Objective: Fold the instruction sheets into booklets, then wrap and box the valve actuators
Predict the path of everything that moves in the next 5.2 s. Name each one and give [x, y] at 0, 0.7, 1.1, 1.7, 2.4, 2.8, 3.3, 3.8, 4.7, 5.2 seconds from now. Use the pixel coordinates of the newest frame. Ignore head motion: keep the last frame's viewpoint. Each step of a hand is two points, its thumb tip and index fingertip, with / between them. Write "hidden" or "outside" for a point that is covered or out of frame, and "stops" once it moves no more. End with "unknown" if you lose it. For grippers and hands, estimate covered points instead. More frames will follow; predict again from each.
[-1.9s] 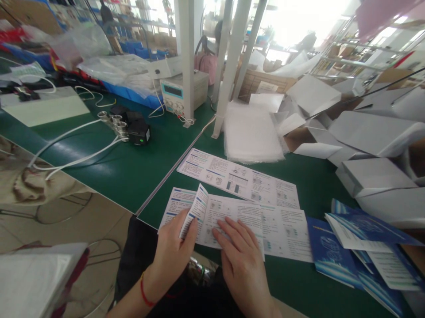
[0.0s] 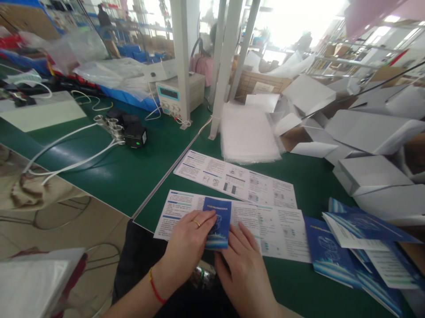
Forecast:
blue-covered instruction booklet: [224, 223] [229, 226] [229, 226] [230, 226] [231, 229] [234, 233] [226, 229] [219, 226] [197, 219] [191, 220]
left hand: [207, 224]/[218, 218] [213, 237]/[235, 226] [213, 236]/[235, 226] [212, 236]/[234, 226] [218, 237]/[220, 219] [217, 240]/[221, 222] [220, 246]/[218, 221] [200, 236]/[212, 224] [182, 230]/[190, 223] [178, 230]/[185, 224]
right hand: [222, 246]/[208, 235] [257, 231]/[250, 218] [266, 255]/[253, 237] [264, 227]/[255, 215] [265, 264]/[272, 243] [258, 245]/[279, 225] [250, 248]/[244, 229] [233, 244]/[233, 220] [205, 228]/[205, 207] [200, 231]/[200, 210]

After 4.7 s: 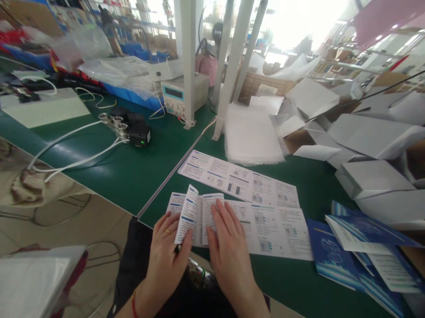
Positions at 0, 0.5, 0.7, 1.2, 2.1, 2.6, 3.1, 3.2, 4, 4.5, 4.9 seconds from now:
blue-covered instruction booklet: [203, 219] [198, 220] [198, 220] [199, 220] [199, 220] [208, 219] [209, 219] [210, 221] [230, 235] [227, 238] [227, 238]
instruction sheet with blue cover: [252, 227] [252, 227] [252, 227] [252, 227] [252, 227] [252, 227] [252, 227] [252, 227] [266, 249] [261, 256] [261, 256]
left hand: [188, 229]/[196, 222] [184, 229]/[191, 223] [184, 229]/[191, 226] [184, 230]/[192, 226] [187, 231]/[194, 228] [193, 222]/[201, 217] [194, 224]/[205, 213] [195, 225]/[205, 212] [224, 245]/[233, 230] stops
right hand: [210, 228]/[210, 207] [205, 231]/[205, 210] [204, 232]/[204, 210] [203, 232]/[203, 209] [203, 231]/[202, 209] [205, 233]/[201, 207] [209, 233]/[203, 209] [220, 231]/[212, 212] [240, 260]/[229, 245] [247, 236]/[240, 219] [248, 279]/[233, 260]

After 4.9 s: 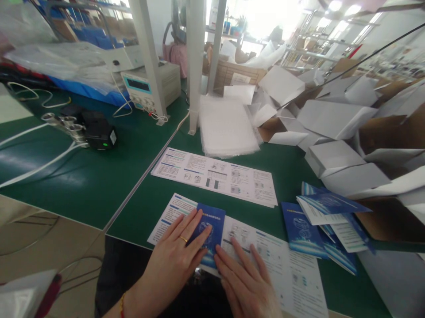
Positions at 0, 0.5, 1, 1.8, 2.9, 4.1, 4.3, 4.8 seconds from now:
blue-covered instruction booklet: [209, 235] [208, 234] [207, 232] [197, 230] [287, 222] stops
instruction sheet with blue cover: [239, 245] [239, 245] [239, 245] [239, 245] [232, 239] [206, 237] [207, 237] [215, 233]
left hand: [202, 243]/[212, 226] [202, 243]/[212, 228] [200, 242]/[210, 226] [209, 265]/[209, 227] [196, 258]/[206, 233] [128, 236]/[122, 215] [119, 224]/[119, 208] [178, 243]/[162, 265]
right hand: [227, 272]/[213, 257] [226, 234]/[218, 220] [228, 272]/[220, 264] [245, 234]/[249, 213] [336, 232]/[328, 217] [215, 262]/[209, 237] [216, 257]/[209, 240] [192, 247]/[187, 239]

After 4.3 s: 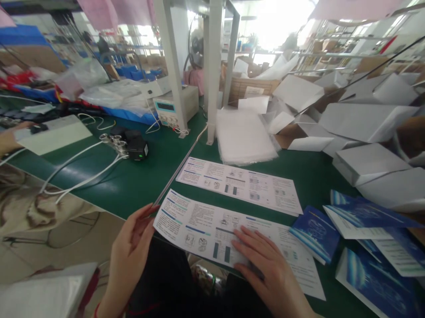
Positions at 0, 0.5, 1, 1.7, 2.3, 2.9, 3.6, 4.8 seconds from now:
instruction sheet with blue cover: [229, 238] [237, 233] [237, 232] [238, 235] [238, 238] stops
left hand: [155, 219]/[154, 207] [203, 239]/[191, 256] [216, 252]/[198, 258] [170, 227]/[169, 235] [204, 233]/[215, 224] [196, 231]/[212, 226] [211, 233]/[219, 218] [214, 232]/[221, 216]
right hand: [238, 260]/[230, 242] [216, 245]/[210, 238] [213, 244]/[212, 244] [211, 235]/[211, 241] [239, 241]/[229, 231] [235, 243]/[229, 222] stops

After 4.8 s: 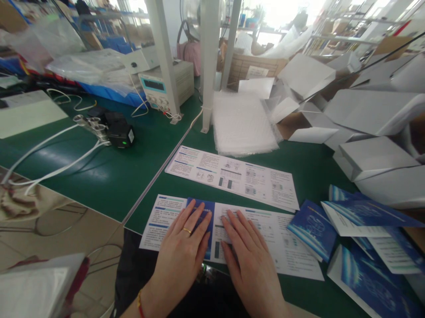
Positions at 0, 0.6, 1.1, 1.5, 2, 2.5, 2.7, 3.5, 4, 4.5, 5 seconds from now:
left hand: [205, 230]/[212, 213] [204, 231]/[213, 214] [203, 231]/[212, 215] [203, 231]/[211, 215] [200, 236]/[210, 218] [185, 219]/[202, 211] [188, 212]/[202, 204] [177, 217]/[194, 220] [176, 226]/[191, 227] [153, 268]/[169, 270] [187, 226]/[178, 199]
right hand: [226, 242]/[222, 219] [227, 242]/[220, 224] [222, 246]/[204, 228] stops

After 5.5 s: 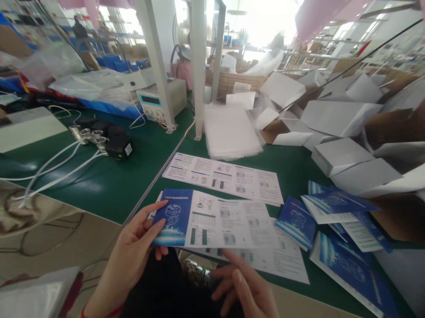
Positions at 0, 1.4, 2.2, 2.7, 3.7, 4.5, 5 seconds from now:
instruction sheet with blue cover: [211, 221] [217, 224] [203, 217] [202, 218] [203, 218] [208, 216] [211, 218]
left hand: [171, 217]/[166, 202] [189, 234]/[194, 215] [173, 218]/[181, 216] [174, 219]/[181, 217] [174, 219]/[180, 218] [183, 226]/[193, 212] [193, 218]/[201, 216]

